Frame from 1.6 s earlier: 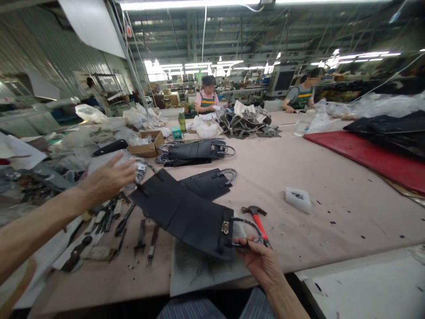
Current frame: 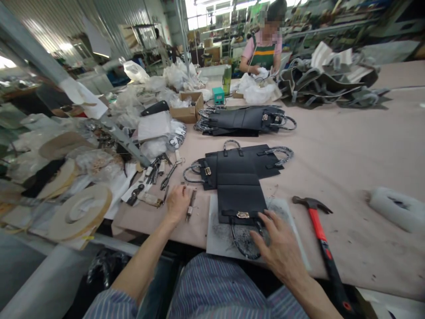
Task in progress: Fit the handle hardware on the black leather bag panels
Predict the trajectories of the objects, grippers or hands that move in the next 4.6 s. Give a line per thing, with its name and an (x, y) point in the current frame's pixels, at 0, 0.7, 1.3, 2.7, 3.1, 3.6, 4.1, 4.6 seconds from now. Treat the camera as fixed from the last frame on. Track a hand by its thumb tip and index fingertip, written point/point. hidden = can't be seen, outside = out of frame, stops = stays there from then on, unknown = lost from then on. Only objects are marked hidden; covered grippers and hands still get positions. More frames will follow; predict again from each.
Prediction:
metal punch with crossbar and white tape: (180, 193) (177, 190) (211, 206) (213, 208) (216, 210) stops
left hand: (188, 190)/(188, 191) (185, 195)/(180, 196) (221, 208)/(220, 207) (223, 211)/(220, 207) (226, 213)/(225, 208) stops

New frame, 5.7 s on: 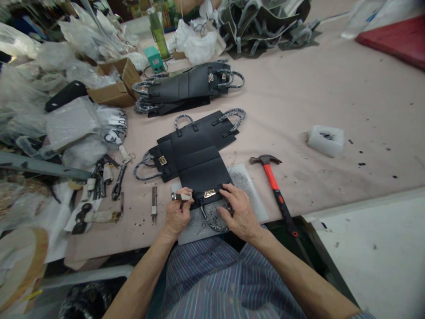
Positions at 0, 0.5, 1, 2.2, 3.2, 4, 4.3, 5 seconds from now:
claw hammer with red and black handle: (276, 190) (276, 193) (219, 205) (283, 188) stops
metal punch with crossbar and white tape: (181, 197) (187, 194) (189, 195) (176, 194) (208, 185) (200, 186) (203, 186) (206, 184)
left hand: (189, 198)/(191, 197) (190, 199)/(193, 195) (191, 199)/(194, 196) (187, 195)/(189, 192) (220, 185)/(220, 183) (212, 187)/(213, 183) (214, 188)/(216, 184) (217, 186)/(218, 184)
right hand: (222, 206)/(221, 190) (266, 196)/(270, 196) (222, 211)/(237, 221) (207, 202)/(209, 180) (238, 191)/(233, 184) (236, 194)/(232, 186) stops

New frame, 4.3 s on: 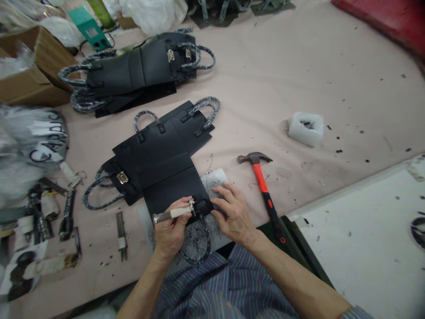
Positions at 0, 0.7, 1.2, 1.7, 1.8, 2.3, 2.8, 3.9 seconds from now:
metal punch with crossbar and white tape: (173, 214) (178, 211) (177, 213) (185, 218) (186, 218) (191, 216) (196, 220) (193, 211)
left hand: (188, 212)/(190, 206) (191, 209)/(193, 204) (191, 209)/(192, 204) (196, 211)/(195, 207) (196, 211)/(196, 207) (198, 211)/(200, 209) (199, 212)/(201, 209) (199, 209)/(202, 206)
right hand: (216, 210)/(210, 202) (216, 211)/(210, 203) (216, 211)/(211, 203) (216, 211)/(211, 203) (216, 211)/(211, 203) (216, 211)/(210, 203) (216, 212)/(211, 205) (259, 196)/(259, 189)

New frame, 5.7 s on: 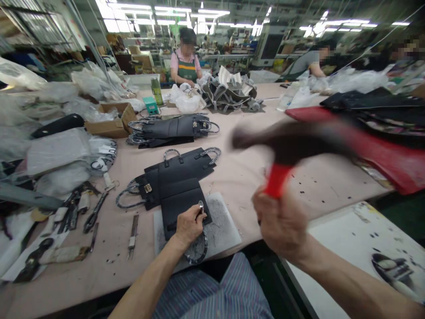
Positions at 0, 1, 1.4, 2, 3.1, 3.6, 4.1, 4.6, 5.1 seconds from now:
claw hammer with red and black handle: (275, 191) (252, 215) stops
metal punch with crossbar and white tape: (201, 208) (166, 194) (105, 224) (111, 232) stops
straight two-prong metal punch: (133, 236) (133, 236) (133, 236) (133, 236) (133, 236) (132, 235) (152, 216) (164, 215) (167, 217)
left hand: (202, 215)/(203, 213) (178, 193)/(179, 198) (114, 229)/(109, 238) (180, 225)/(182, 227) (142, 236)/(148, 231) (137, 239)/(130, 244) (161, 218)/(155, 216) (176, 217)/(171, 215) (178, 218)/(174, 217)
right hand: (249, 200)/(252, 210) (201, 231)/(201, 211) (200, 222)/(199, 217) (199, 221)/(197, 221) (209, 226)/(200, 215) stops

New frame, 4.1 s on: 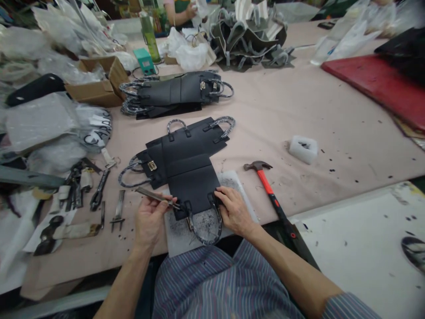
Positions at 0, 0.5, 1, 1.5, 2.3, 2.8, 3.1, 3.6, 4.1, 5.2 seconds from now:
claw hammer with red and black handle: (271, 195) (271, 195) (271, 195) (271, 195) (271, 195) (270, 193) (271, 203) (277, 189) (280, 198) (271, 195)
straight two-prong metal punch: (158, 198) (173, 193) (177, 195) (179, 197) (187, 200) (191, 202) (189, 202) (191, 201) (191, 203) (191, 207)
left hand: (168, 200)/(162, 197) (185, 198)/(180, 195) (188, 199)/(183, 197) (189, 200)/(185, 198) (193, 202)/(194, 199) stops
right hand: (222, 205)/(213, 194) (221, 204)/(212, 193) (221, 204)/(212, 192) (222, 204)/(213, 193) (222, 205)/(214, 194) (266, 194)/(268, 189) (259, 190)/(263, 196) (261, 210)/(260, 217) (271, 189)/(275, 203) (215, 202)/(209, 192)

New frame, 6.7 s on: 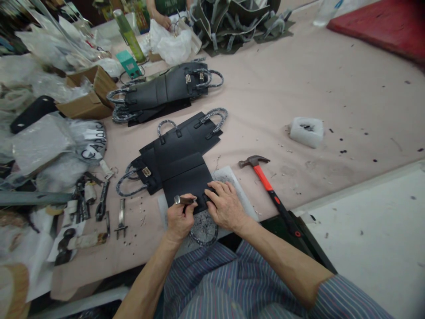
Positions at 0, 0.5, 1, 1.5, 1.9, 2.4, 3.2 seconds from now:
claw hammer with red and black handle: (270, 190) (270, 191) (265, 197) (246, 199) hidden (243, 214) (266, 191)
straight two-prong metal punch: (185, 200) (185, 198) (187, 196) (194, 196) (193, 196) (192, 200) (174, 194)
left hand: (192, 202)/(195, 199) (192, 202)/(194, 200) (192, 203)/(195, 200) (194, 203)/(197, 201) (195, 203)/(197, 201) (194, 204)/(196, 203) (177, 194)/(179, 195)
right hand: (209, 203)/(203, 193) (263, 189)/(262, 182) (255, 193)/(258, 195) (234, 202)/(243, 210) (261, 209)/(258, 215) (229, 209)/(238, 214) (206, 206)/(201, 189)

